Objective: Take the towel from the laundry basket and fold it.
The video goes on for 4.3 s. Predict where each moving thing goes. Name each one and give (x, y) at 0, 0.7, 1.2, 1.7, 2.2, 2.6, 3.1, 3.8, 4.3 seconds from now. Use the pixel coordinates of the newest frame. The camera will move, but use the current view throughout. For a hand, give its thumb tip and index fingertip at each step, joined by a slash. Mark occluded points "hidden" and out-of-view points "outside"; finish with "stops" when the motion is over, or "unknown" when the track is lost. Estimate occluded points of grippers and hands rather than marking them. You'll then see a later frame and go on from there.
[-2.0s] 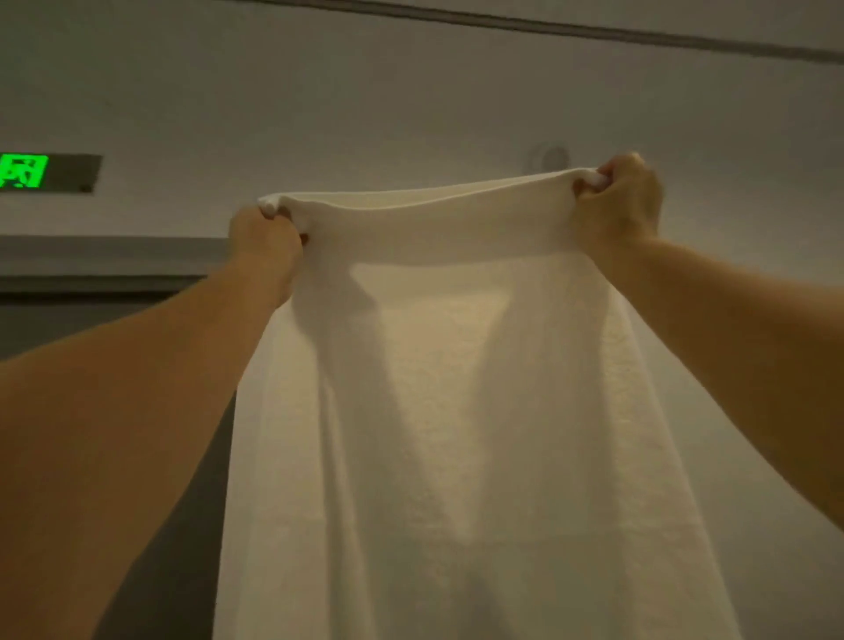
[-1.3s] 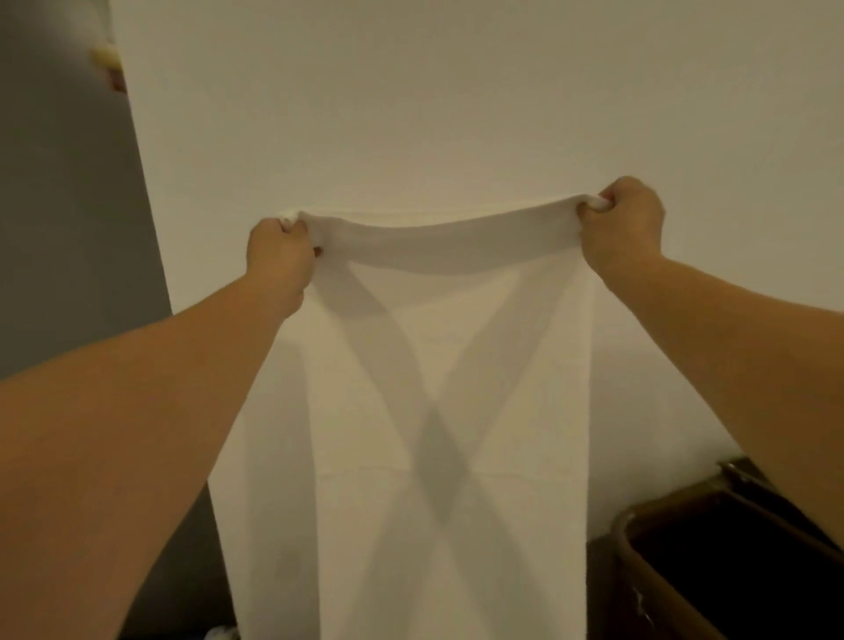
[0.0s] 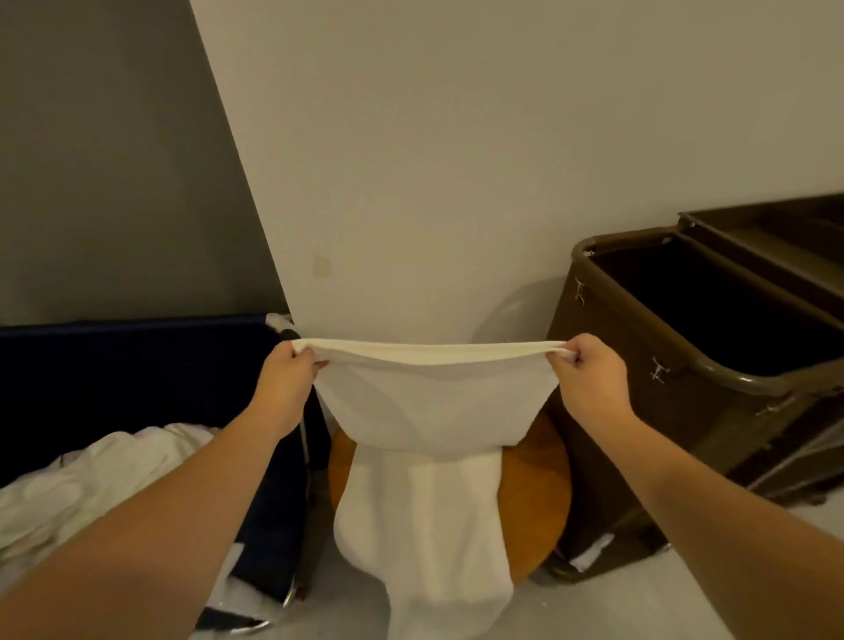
white towel: (433, 475) (405, 512) (418, 501) (436, 493) (434, 470) (433, 464) (434, 455) (450, 436) (454, 308)
left hand: (310, 356)/(317, 344) (312, 476)/(319, 468) (318, 507)/(328, 507) (342, 513)/(346, 525) (387, 405)/(366, 407) (397, 397)/(380, 407) (405, 387)/(401, 396) (347, 307)/(342, 310) (298, 107)/(294, 111)
right hand: (553, 353)/(553, 360) (519, 499)/(529, 476) (503, 520)/(497, 519) (496, 524)/(498, 525) (491, 411)/(503, 411) (483, 406)/(492, 414) (479, 386)/(480, 389) (542, 314)/(539, 316) (615, 134)/(620, 125)

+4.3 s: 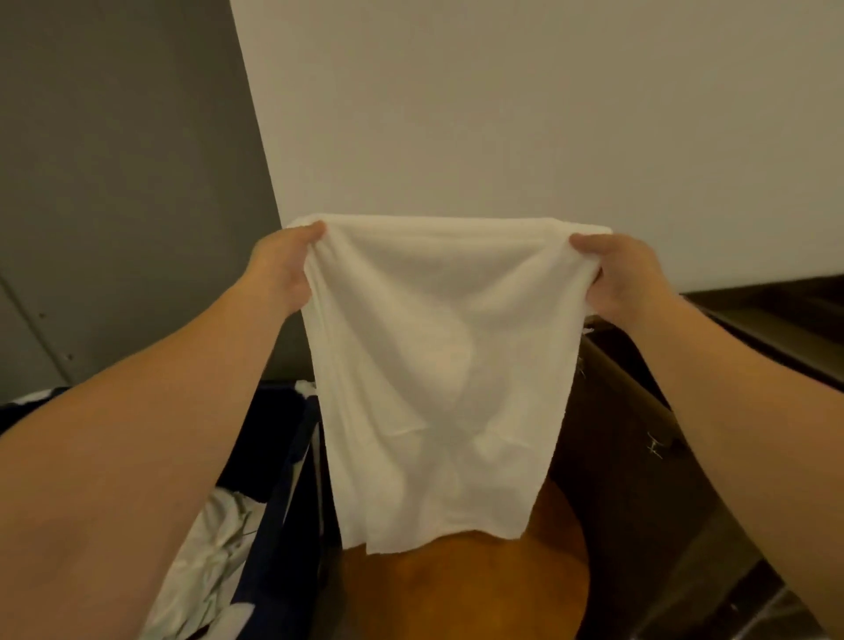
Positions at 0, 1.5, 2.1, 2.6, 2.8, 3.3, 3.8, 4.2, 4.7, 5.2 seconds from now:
white towel: (446, 376) (455, 436) (450, 498) (453, 526) (455, 530) (458, 537) (458, 539) (467, 546) (458, 539) (445, 512)
left hand: (332, 228)/(329, 230) (365, 285)/(355, 292) (377, 372)/(370, 381) (378, 486)/(377, 486) (376, 522)/(377, 520) (374, 566)/(370, 585) (389, 556)/(362, 560) (399, 535)/(376, 542) (367, 554)/(356, 551) (357, 546)/(347, 540)
right hand: (565, 245)/(569, 239) (535, 280)/(542, 286) (497, 368)/(504, 372) (510, 469)/(523, 478) (514, 503)/(527, 513) (526, 572)/(541, 584) (511, 545)/(528, 554) (492, 522)/(514, 532) (476, 520)/(494, 505) (464, 499)/(469, 491)

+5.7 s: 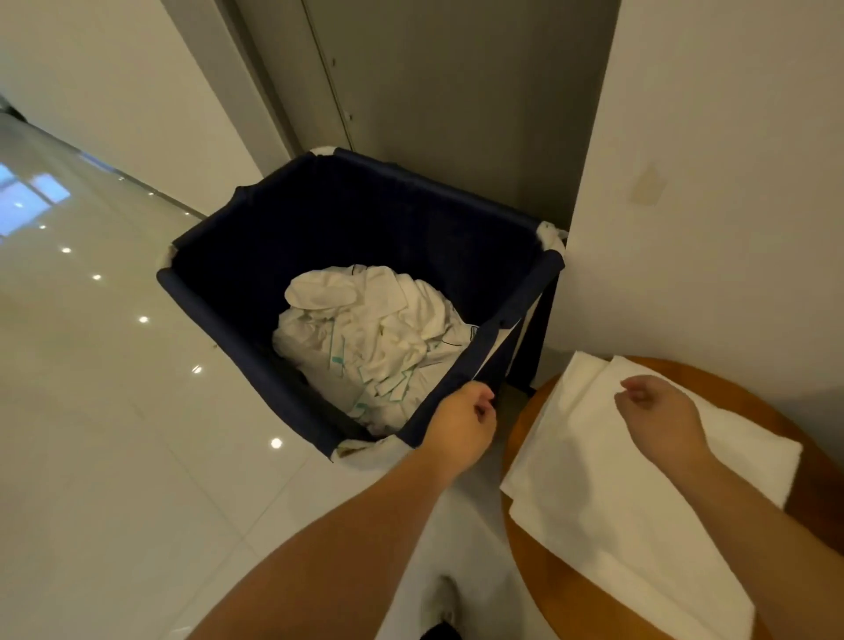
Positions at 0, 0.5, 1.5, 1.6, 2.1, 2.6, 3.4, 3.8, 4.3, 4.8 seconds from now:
white towel with a yellowish stain: (369, 306) (369, 306) (369, 306) (369, 306) (369, 306) (375, 293) (297, 224) (252, 209) (262, 182) (212, 178)
left hand: (485, 409)/(488, 394) (299, 334)/(305, 324) (301, 294)/(306, 288) (308, 293)/(313, 287) (361, 310)/(365, 300) (370, 305)/(376, 305) (304, 229)/(320, 230) (291, 170)/(292, 155) (268, 165)/(274, 161) (246, 87)/(234, 86)
right hand: (620, 393)/(616, 385) (417, 314)/(421, 304) (377, 283)/(381, 279) (375, 284)/(381, 281) (392, 313)/(396, 312) (394, 333)/(396, 333) (330, 219)/(326, 221) (283, 117)/(259, 108) (303, 54)/(283, 45) (282, 35)/(270, 28)

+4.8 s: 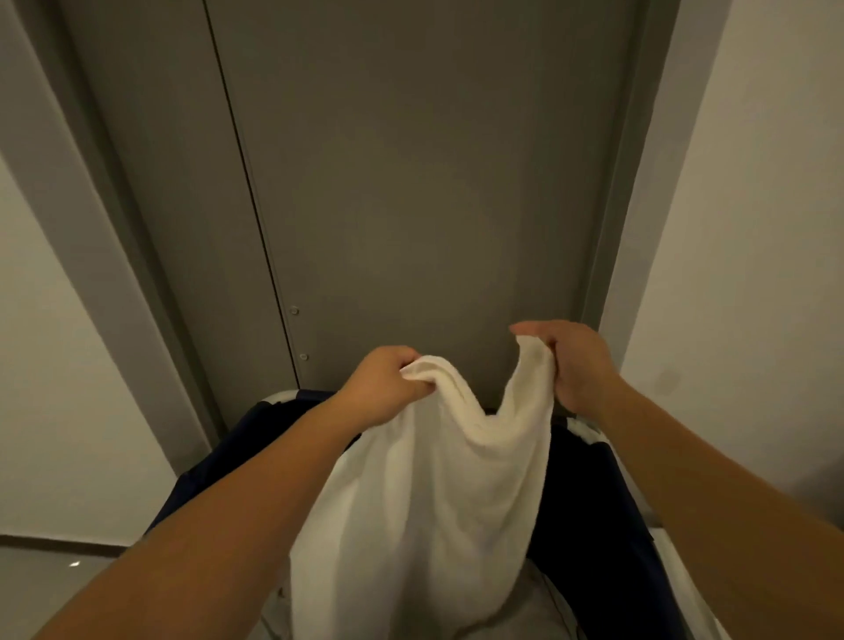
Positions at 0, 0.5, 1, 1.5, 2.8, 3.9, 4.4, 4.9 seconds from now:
white towel with a yellowish stain: (429, 501) (446, 487) (444, 482) (459, 471) (480, 487) (473, 394) (497, 408) (546, 286)
left hand: (435, 379)/(427, 382) (437, 425)/(431, 419) (454, 340)/(454, 353) (454, 349)/(453, 343) (473, 345)/(486, 351) (502, 310)/(506, 303) (533, 325)/(528, 301) (567, 409)/(508, 355)
right hand: (520, 335)/(509, 331) (481, 355)/(482, 360) (486, 357)/(487, 347) (475, 342)/(480, 348) (468, 371)/(485, 371) (515, 304)/(524, 245) (531, 306)/(537, 273) (607, 67)/(622, 60)

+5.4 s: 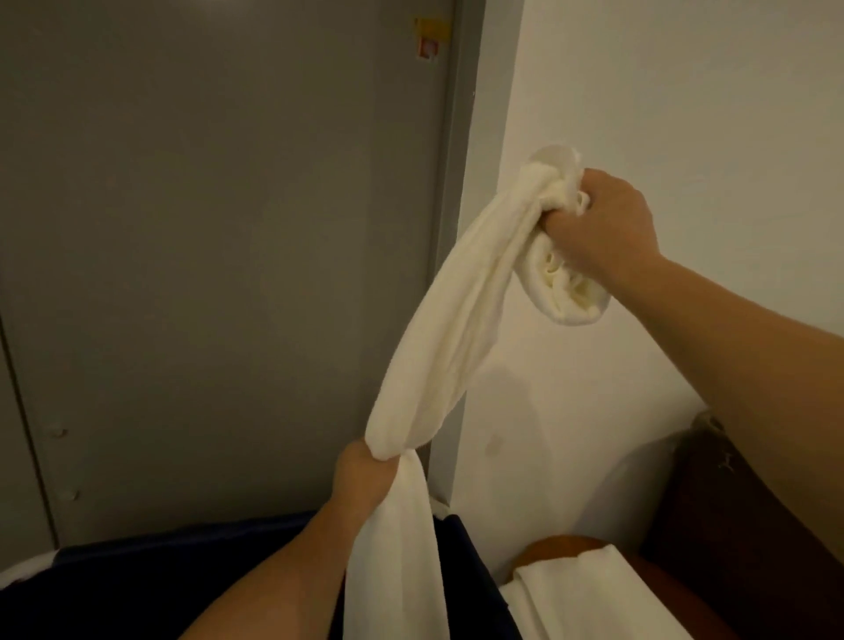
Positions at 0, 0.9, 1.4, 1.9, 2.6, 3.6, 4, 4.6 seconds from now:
white towel with a yellowish stain: (429, 376) (606, 329) outside (833, 405) (776, 451) (809, 484) (811, 492) (815, 476)
left hand: (398, 451)/(394, 461) (611, 259)/(596, 250) outside (822, 327)/(810, 331) (749, 375)/(756, 370) (672, 415)/(683, 412) (720, 374)/(734, 396) (759, 367)/(770, 363)
right hand: (547, 208)/(558, 208) (826, 295)/(831, 284) outside outside (755, 386)/(745, 372) (808, 325)/(800, 334) (780, 400)/(754, 379) (765, 389)/(776, 398)

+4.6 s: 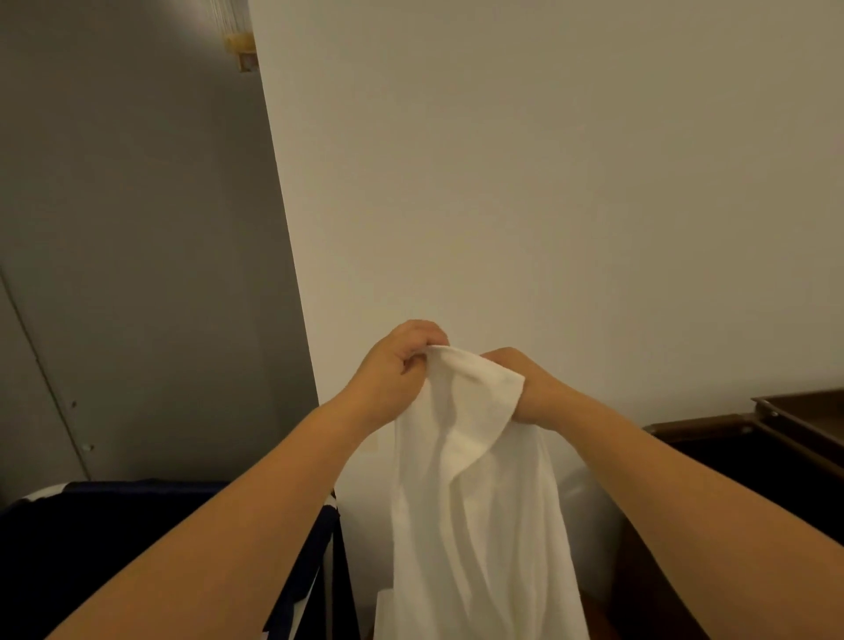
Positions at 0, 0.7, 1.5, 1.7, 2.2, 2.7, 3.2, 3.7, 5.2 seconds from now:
white towel with a yellowish stain: (477, 508) (503, 505) (476, 497) (478, 502) (465, 495) (435, 486) (416, 447) (442, 456) outside
left hand: (422, 357)/(449, 352) (444, 361)/(428, 385) (487, 340)/(483, 373) (474, 350)/(485, 368) (437, 343)/(455, 345) (378, 321)/(398, 316) (319, 301)/(334, 299) (335, 322)/(347, 313) unknown
right hand: (465, 387)/(478, 399) (558, 308)/(558, 328) (486, 367)/(468, 359) (480, 372)/(470, 354) (484, 419)/(466, 383) (495, 470)/(480, 457) (541, 406)/(556, 413) (569, 332)/(591, 339) unknown

